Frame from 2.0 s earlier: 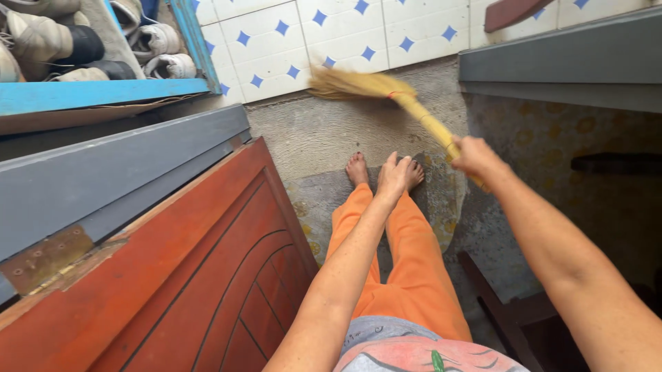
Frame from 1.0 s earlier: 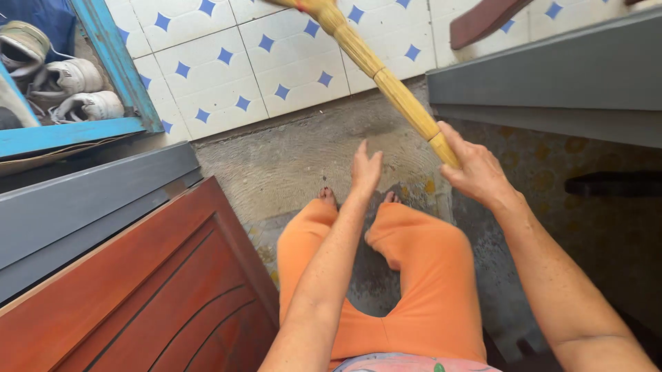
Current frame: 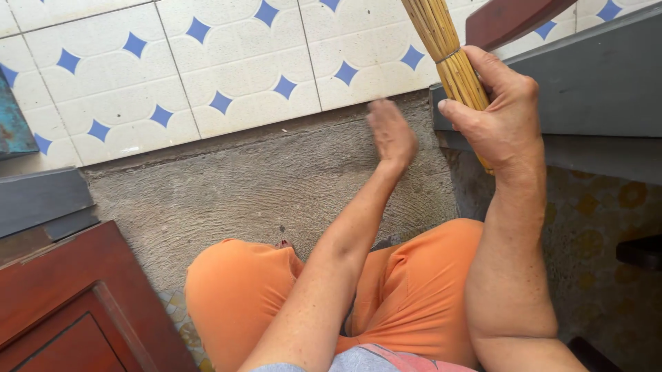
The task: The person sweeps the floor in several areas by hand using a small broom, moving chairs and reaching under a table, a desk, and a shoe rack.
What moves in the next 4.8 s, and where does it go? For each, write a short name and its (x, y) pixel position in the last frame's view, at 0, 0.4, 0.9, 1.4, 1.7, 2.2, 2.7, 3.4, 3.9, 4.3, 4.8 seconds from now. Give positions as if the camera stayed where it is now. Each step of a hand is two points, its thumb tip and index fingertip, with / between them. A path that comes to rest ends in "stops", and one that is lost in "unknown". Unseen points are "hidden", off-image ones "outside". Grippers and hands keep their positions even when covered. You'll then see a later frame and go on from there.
yellow straw hand broom: (429, 21) (453, 12) (425, 21) (381, 25) (376, 27) (370, 33) (359, 40) (375, 38) (363, 38) stops
left hand: (403, 128)/(385, 98) (409, 128)/(415, 104) (356, 142)/(349, 113) (349, 117)/(318, 117) (343, 118)/(331, 113) (329, 112)/(330, 112) (283, 125)/(268, 122) (341, 121)/(342, 112) (319, 91)/(322, 93) (339, 135)/(322, 119) (341, 113)/(344, 113)
right hand: (441, 104)/(456, 46) (452, 91)/(464, 43) (422, 82)/(425, 37) (396, 100)/(400, 49) (396, 106)/(399, 58) (390, 111)/(396, 66) (369, 104)/(372, 59) (390, 112)/(393, 70) (384, 117)/(389, 76) (382, 113)/(387, 74) (386, 118)/(392, 78)

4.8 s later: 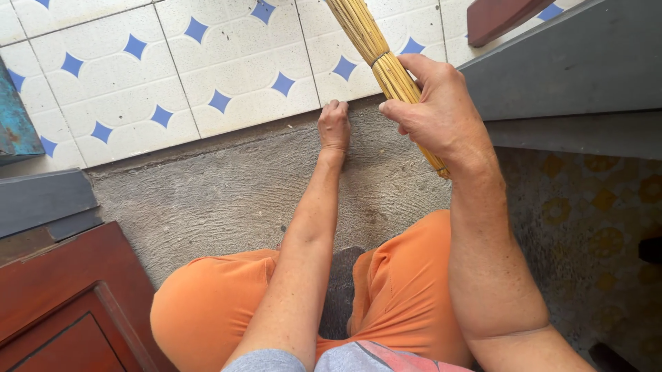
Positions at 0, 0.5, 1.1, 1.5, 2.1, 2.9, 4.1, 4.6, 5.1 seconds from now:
yellow straw hand broom: (356, 23) (340, 25) (337, 26) (222, 5) outside outside (415, 58) hidden hidden
left hand: (342, 110)/(345, 109) (287, 121)/(281, 113) (285, 95)/(291, 99) outside outside outside outside unknown
right hand: (380, 105)/(386, 63) (365, 105)/(369, 67) (362, 105)/(370, 63) (290, 158)/(302, 129) outside/(150, 363) outside (627, 298)/(602, 222) unknown

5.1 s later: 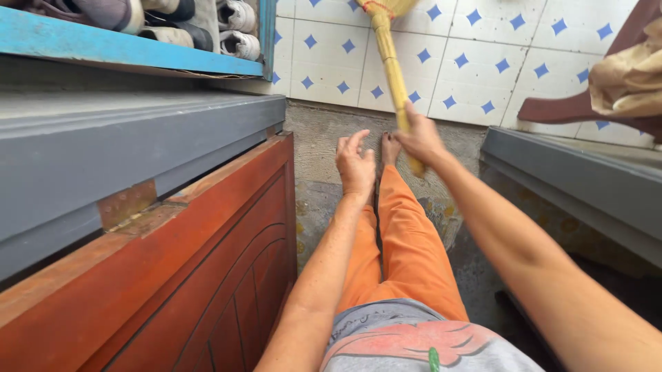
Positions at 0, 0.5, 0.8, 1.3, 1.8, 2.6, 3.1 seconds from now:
yellow straw hand broom: (387, 50) (267, 82) (213, 86) (272, 90) (345, 110) (426, 64) outside
left hand: (367, 150)/(367, 134) (303, 84)/(319, 78) (266, 113)/(273, 113) (309, 127)/(313, 129) (350, 129)/(349, 132) (403, 88)/(386, 83) (440, 50)/(425, 55)
right hand: (397, 133)/(407, 103) (346, 108)/(324, 84) (267, 94)/(262, 91) (331, 113)/(326, 104) (409, 181)/(396, 146) (492, 97)/(483, 90) (470, 64)/(466, 61)

